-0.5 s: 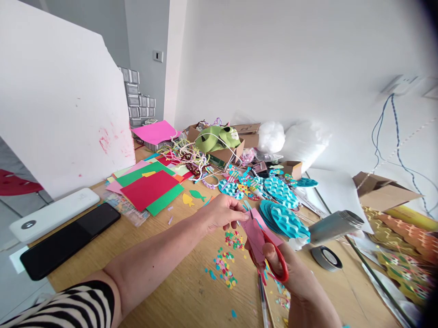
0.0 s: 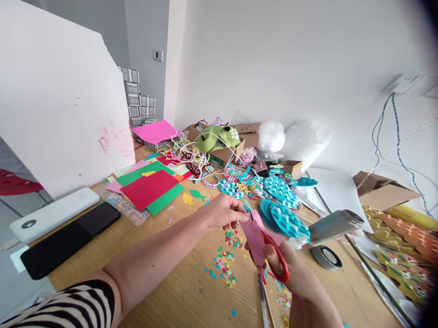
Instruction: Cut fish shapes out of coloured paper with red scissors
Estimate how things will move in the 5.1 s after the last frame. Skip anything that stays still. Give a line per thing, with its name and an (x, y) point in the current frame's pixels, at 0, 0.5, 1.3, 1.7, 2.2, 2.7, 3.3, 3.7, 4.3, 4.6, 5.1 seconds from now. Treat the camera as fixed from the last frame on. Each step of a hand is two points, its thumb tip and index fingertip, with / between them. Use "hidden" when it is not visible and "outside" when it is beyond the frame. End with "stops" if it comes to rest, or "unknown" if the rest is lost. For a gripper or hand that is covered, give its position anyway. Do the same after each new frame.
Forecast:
light pink paper piece: (255, 235) (255, 236) (255, 236) (255, 236) (253, 238) (248, 235) (247, 235) (247, 235) (249, 236) (245, 234) (243, 236)
left hand: (251, 219)/(247, 220) (252, 218)/(247, 219) (252, 219)/(247, 220) (253, 219)/(248, 220) (254, 222)/(247, 222) (253, 219)/(248, 220) (261, 220)/(249, 219) (261, 220)/(249, 220) (256, 220)/(250, 221) stops
right hand: (265, 247)/(259, 255) (264, 245)/(258, 258) (264, 247)/(260, 259) (264, 246)/(261, 259) (264, 248)/(262, 264) (267, 247)/(262, 263) (266, 246)/(262, 262) (266, 247)/(262, 264) (266, 246)/(264, 266) (267, 245)/(263, 265) (267, 251)/(260, 260)

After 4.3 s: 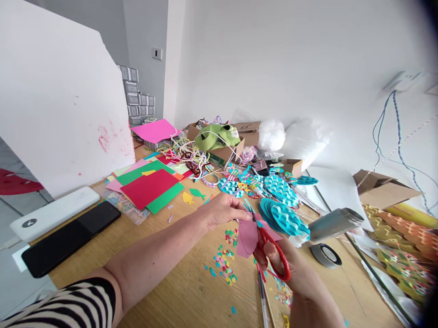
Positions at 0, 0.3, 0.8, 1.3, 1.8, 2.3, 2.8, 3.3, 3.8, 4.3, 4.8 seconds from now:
light pink paper piece: (249, 234) (245, 232) (243, 234) (240, 232) (239, 232) (239, 231) (237, 230) (237, 229) (235, 229) stops
right hand: (265, 244)/(264, 264) (266, 244)/(263, 263) (267, 249)/(260, 258) (268, 249)/(254, 254) (266, 249)/(254, 253) (266, 249)/(254, 252) (266, 251)/(254, 255) (266, 250)/(254, 253) (264, 251)/(254, 256) (261, 252)/(255, 256) (261, 251)/(262, 259)

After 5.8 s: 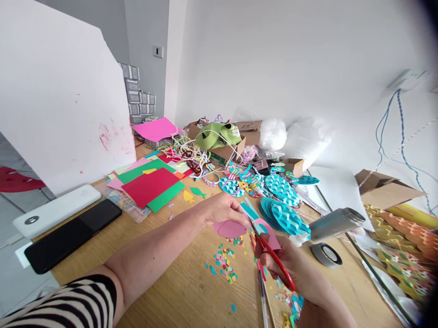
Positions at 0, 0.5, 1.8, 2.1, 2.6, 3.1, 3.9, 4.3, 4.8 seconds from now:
red-handled scissors: (268, 252) (269, 253) (269, 253) (269, 254) (269, 256) (269, 256) (282, 241) (272, 232) (256, 230)
light pink paper piece: (232, 229) (232, 229) (231, 230) (232, 229) (231, 231) (230, 231) (251, 208) (253, 194) (239, 192)
left hand: (255, 226)/(251, 226) (253, 227)/(247, 226) (255, 229)/(247, 227) (255, 227)/(247, 225) (253, 232)/(246, 229) (253, 232)/(245, 229) (249, 187)/(247, 204) (259, 197)/(260, 204) (257, 200)/(253, 201)
right hand: (258, 257)/(261, 263) (263, 255)/(263, 264) (263, 256)/(264, 265) (263, 254)/(262, 261) (261, 260)/(263, 266) (262, 260)/(263, 268) (279, 238)/(266, 248) (275, 222)/(256, 233) (250, 222)/(244, 234)

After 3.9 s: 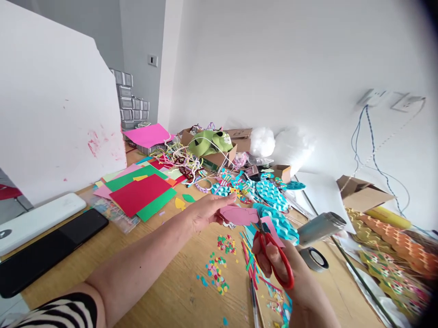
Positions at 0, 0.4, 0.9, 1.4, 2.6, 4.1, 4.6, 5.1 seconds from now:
red-handled scissors: (270, 248) (261, 239) (246, 237) (245, 237) (248, 239) stops
light pink paper piece: (241, 215) (242, 201) (229, 200) (228, 201) (230, 203) (230, 203) (234, 200) (234, 200)
left hand: (238, 194)/(238, 211) (247, 204)/(249, 212) (246, 207)/(243, 208) (245, 209)/(240, 211) (244, 213)/(241, 213) (243, 215)/(240, 218) stops
right hand: (267, 245)/(256, 255) (263, 228)/(246, 241) (240, 229)/(235, 241) (239, 229)/(236, 245) (241, 232)/(237, 246) (243, 234)/(236, 248) (243, 235)/(237, 248) (243, 237)/(233, 245)

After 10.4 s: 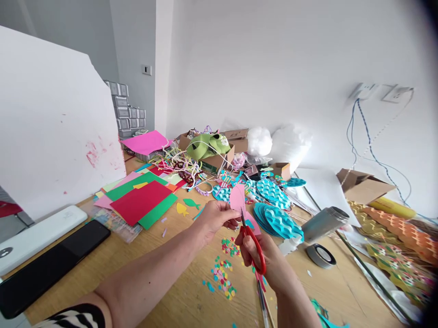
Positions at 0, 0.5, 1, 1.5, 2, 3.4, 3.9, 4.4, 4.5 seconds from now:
right hand: (241, 234)/(244, 253) (243, 236)/(235, 249) (242, 234)/(240, 252) (243, 235)/(238, 250) (245, 237)/(244, 257) stops

